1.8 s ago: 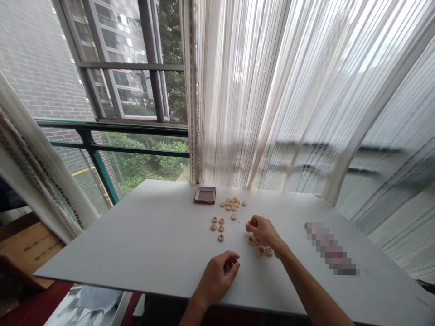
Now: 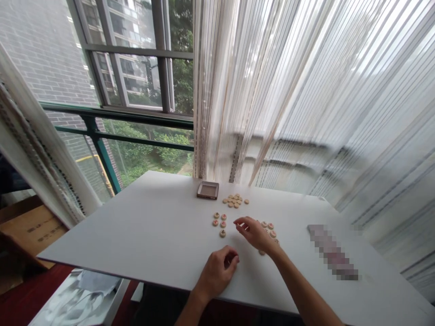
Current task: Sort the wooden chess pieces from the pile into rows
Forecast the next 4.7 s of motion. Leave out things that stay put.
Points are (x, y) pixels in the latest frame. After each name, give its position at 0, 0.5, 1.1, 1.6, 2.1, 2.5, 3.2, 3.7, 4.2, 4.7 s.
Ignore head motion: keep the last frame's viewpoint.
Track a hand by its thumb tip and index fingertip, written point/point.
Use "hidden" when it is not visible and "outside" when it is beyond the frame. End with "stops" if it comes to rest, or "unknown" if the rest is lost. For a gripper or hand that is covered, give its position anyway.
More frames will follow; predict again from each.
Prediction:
round wooden chess piece: (237, 225) (238, 255) (239, 252) (238, 255) (238, 253) (240, 253) (242, 254) (240, 257) (241, 256) (242, 254)
left hand: (239, 257)/(241, 259) (238, 256)/(239, 252) (239, 257)/(240, 250) (237, 251)/(239, 251) (239, 256)/(240, 247) (240, 260)/(243, 251) (241, 258)/(243, 250) (243, 258)/(241, 254) (241, 255)/(242, 253) (242, 258)/(243, 251)
right hand: (239, 226)/(234, 225) (242, 255)/(237, 253) (242, 257)/(239, 248) (240, 259)/(241, 252) (242, 257)/(241, 250) (241, 256)/(241, 255) (244, 257)/(241, 251) (240, 261)/(239, 254) (240, 260)/(240, 254) (244, 256)/(241, 252)

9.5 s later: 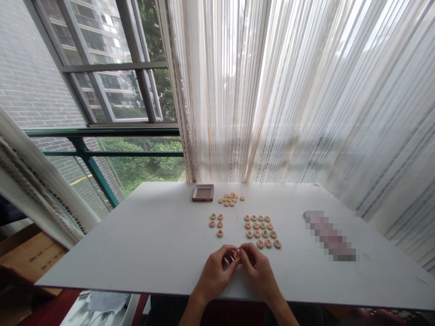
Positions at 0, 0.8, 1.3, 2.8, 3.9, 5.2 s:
round wooden chess piece: (237, 254) (234, 251) (233, 255) (239, 251) (235, 252) (250, 242)
left hand: (240, 258)/(240, 251) (237, 253)/(237, 250) (234, 249)/(239, 251) (236, 253)/(239, 248) stops
right hand: (241, 249)/(239, 252) (236, 258)/(235, 251) (234, 259)/(235, 256) (243, 249)/(239, 244) (238, 254)/(234, 249) (251, 258)/(249, 242)

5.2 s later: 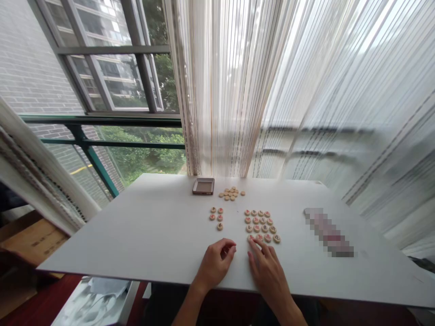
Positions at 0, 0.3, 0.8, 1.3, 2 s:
left hand: (235, 247)/(238, 248) (236, 247)/(238, 248) (234, 238)/(241, 236) (241, 237)/(251, 224) (241, 220)/(248, 209)

